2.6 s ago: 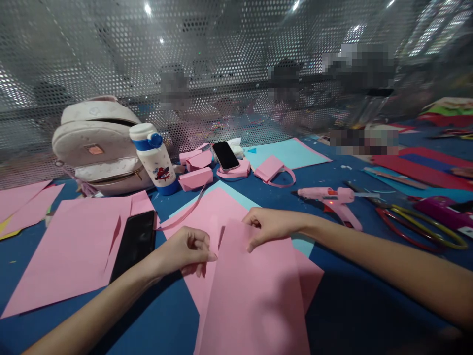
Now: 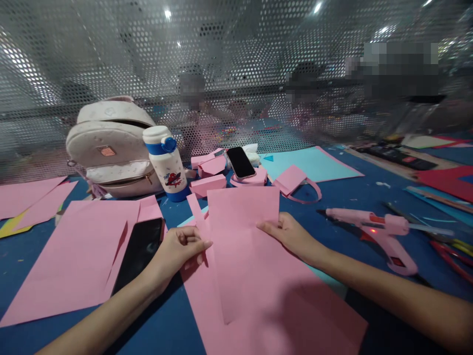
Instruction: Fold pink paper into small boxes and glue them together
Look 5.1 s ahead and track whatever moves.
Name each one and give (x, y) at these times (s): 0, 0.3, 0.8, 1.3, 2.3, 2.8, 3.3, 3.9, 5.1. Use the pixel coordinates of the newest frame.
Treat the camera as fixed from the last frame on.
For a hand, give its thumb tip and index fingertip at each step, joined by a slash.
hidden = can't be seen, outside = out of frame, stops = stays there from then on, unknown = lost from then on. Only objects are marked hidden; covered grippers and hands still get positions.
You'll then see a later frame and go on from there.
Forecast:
pink paper sheet: (250, 248) (249, 246) (248, 243) (249, 243) (250, 234) (250, 229) (251, 223) (251, 218) (253, 208)
long pink paper strip: (209, 248) (206, 246) (207, 244) (206, 243) (209, 249) (210, 245) (206, 238) (206, 234) (206, 229)
left hand: (216, 241)/(203, 252) (214, 236)/(203, 249) (217, 242)/(208, 251) (218, 246)/(212, 254) (219, 250)/(205, 258) (222, 255)/(205, 263) (218, 246)/(199, 255) (220, 248)/(201, 257) (219, 249)/(204, 255)
right hand: (253, 222)/(279, 228) (252, 229)/(249, 221) (253, 227)/(248, 214) (252, 227)/(249, 217) (251, 236)/(248, 211) (254, 228)/(249, 207) (252, 228)/(249, 215) (254, 224)/(249, 206) (255, 220)/(254, 203)

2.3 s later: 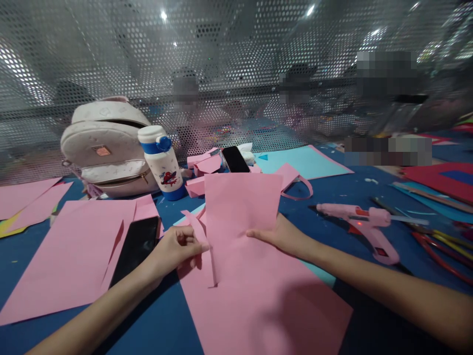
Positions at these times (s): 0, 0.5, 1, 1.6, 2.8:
pink paper sheet: (243, 229) (244, 224) (244, 218) (245, 214) (247, 204)
long pink paper strip: (204, 244) (205, 240) (201, 233) (201, 229) (201, 225)
right hand: (244, 231)/(243, 207) (247, 223)/(243, 204) (246, 223)/(243, 211) (247, 219)/(243, 203) (248, 216)/(248, 199)

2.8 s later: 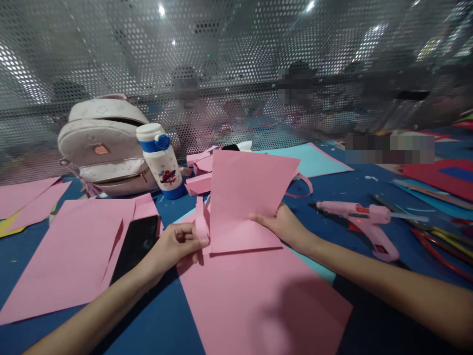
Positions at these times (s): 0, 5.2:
pink paper sheet: (247, 202) (225, 159)
long pink paper strip: (201, 223) (195, 233)
left hand: (213, 241)/(200, 248) (204, 285)/(220, 277)
right hand: (248, 214)/(247, 197) outside

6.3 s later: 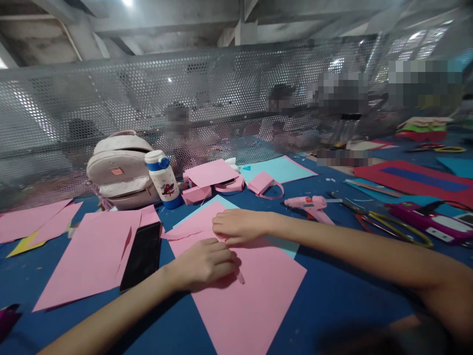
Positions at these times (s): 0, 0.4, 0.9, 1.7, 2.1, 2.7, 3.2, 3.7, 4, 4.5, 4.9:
short pink paper strip: (238, 273) (214, 249) (216, 234) (221, 223) (221, 227) (221, 238) (222, 240) (222, 241) (223, 242) (222, 242) (220, 236)
left hand: (235, 273)/(239, 272) (211, 246)/(214, 250) (216, 237)/(215, 242) (210, 231)/(209, 238) (213, 235)/(212, 240) (215, 244)/(219, 247) (217, 244)/(219, 245) (218, 244)/(218, 247) (221, 247)/(220, 248) (224, 248)/(221, 249) (217, 241)/(218, 245)
right hand: (224, 244)/(224, 239) (228, 245)/(237, 240) (228, 249)/(218, 240) (234, 217)/(238, 232) (229, 232)/(225, 226) (222, 249)/(219, 240) (222, 250)/(223, 248) (222, 248)/(222, 248) (223, 249)/(222, 249) (223, 249)/(222, 250) (220, 246)/(226, 245)

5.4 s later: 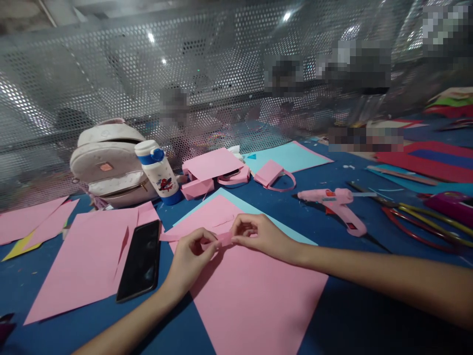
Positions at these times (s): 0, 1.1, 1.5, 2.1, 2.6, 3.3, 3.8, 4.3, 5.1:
short pink paper strip: (225, 240) (227, 248) (230, 244) (229, 245) (245, 261) (245, 256) (246, 260) (244, 262) (241, 260)
left hand: (221, 240)/(219, 246) (229, 246)/(225, 252) (228, 240)/(223, 245) (225, 243)/(225, 245) (239, 290)/(246, 272) (237, 282)/(244, 266) (233, 281)/(245, 269) (232, 288)/(245, 274) (224, 289)/(237, 275)
right hand: (230, 239)/(236, 239) (227, 251)/(232, 249) (230, 244)/(237, 244) (234, 244)/(238, 246) (243, 267)/(244, 265) (251, 243)/(247, 245) (258, 240)/(251, 246) (248, 246)/(243, 250) (240, 249)/(248, 254)

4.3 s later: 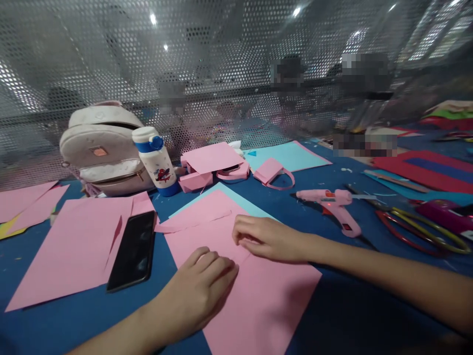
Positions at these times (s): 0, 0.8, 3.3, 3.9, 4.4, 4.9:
short pink paper strip: (241, 257) (238, 255) (240, 259) (233, 261) stops
pink hot glue gun: (330, 202) (330, 202) (292, 264) (264, 245) stops
left hand: (228, 282)/(242, 269) (220, 282)/(233, 269) (218, 282)/(235, 269) (218, 280)/(233, 268) (219, 281)/(232, 271) (219, 283)/(231, 274)
right hand: (246, 241)/(241, 245) (238, 244)/(245, 249) (290, 284)/(264, 269) (271, 266)/(250, 253) (271, 267)/(249, 254) (272, 266)/(251, 250)

